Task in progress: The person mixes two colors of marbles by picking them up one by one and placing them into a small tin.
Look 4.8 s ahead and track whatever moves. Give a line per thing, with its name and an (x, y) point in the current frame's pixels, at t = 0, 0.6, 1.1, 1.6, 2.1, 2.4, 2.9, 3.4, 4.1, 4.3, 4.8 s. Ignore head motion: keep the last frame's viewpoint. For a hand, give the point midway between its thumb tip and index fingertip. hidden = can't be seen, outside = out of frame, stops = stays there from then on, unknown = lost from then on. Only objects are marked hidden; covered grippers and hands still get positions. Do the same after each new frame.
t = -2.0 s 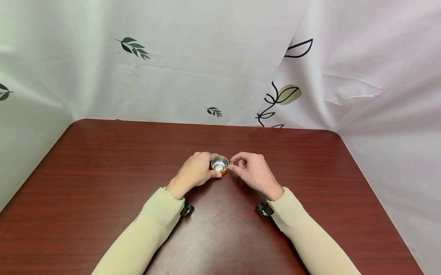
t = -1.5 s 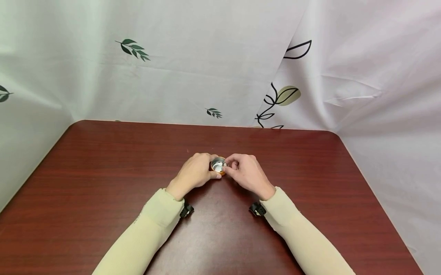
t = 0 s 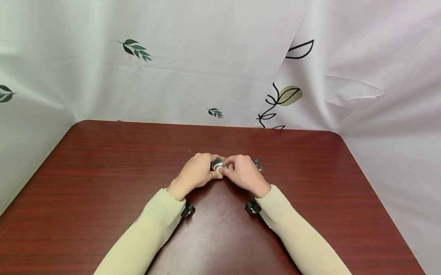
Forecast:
right hand: (218, 171) (221, 167) (233, 164) (247, 165) (259, 166) (261, 166) (261, 168) (260, 170) stops

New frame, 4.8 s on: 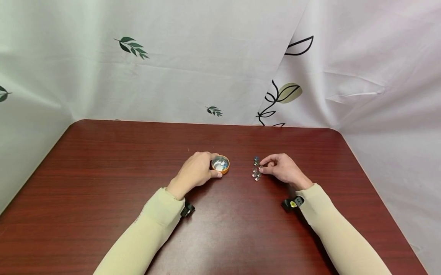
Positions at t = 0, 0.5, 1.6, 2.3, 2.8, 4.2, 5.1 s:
small shiny silver marble-like piece: (261, 166) (261, 166) (260, 163) (253, 162) (248, 161) (229, 160) (223, 164)
right hand: (258, 170) (260, 170) (257, 167) (250, 166) (245, 164) (223, 164) (218, 165)

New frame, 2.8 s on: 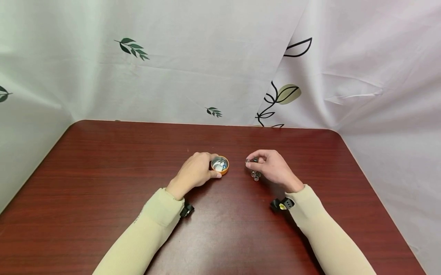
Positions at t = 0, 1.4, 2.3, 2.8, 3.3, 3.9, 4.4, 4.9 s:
small shiny silver marble-like piece: (247, 161) (228, 161) (222, 164) (221, 165) (221, 165) hidden hidden hidden
right hand: (244, 164) (223, 164) (218, 166) (217, 167) (217, 167) (221, 163) (232, 156) (244, 149)

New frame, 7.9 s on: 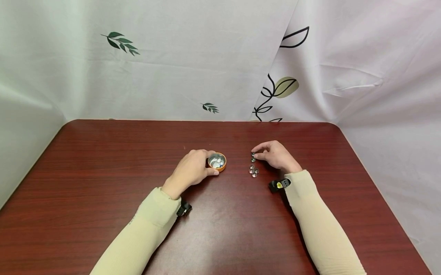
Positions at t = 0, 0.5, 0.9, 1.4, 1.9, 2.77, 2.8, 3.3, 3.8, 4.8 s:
small shiny silver marble-like piece: (253, 154) (254, 154) (254, 153) (254, 152) (254, 151) (249, 149) (249, 149) (246, 150) (239, 151) (224, 156)
right hand: (252, 155) (253, 154) (253, 154) (253, 154) (252, 153) (247, 151) (247, 151) (243, 152) (236, 154) (221, 159)

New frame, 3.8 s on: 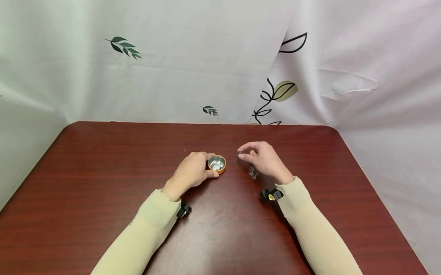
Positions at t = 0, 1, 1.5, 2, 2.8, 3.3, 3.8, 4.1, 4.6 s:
small shiny silver marble-like piece: (239, 153) (225, 158) (219, 160) (218, 164) (217, 165) (216, 165) hidden hidden hidden
right hand: (236, 156) (221, 161) (215, 163) (213, 167) (213, 168) (213, 168) (214, 165) (218, 163) (229, 159)

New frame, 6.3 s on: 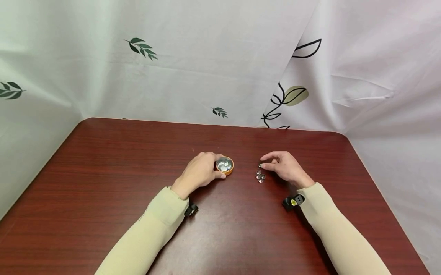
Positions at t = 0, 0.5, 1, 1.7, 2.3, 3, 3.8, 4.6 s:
small shiny silver marble-like piece: (260, 165) (260, 165) (260, 165) (260, 164) (261, 164) (260, 161) (255, 159) (249, 160)
right hand: (260, 165) (259, 167) (259, 168) (259, 168) (259, 166) (258, 164) (252, 162) (246, 162)

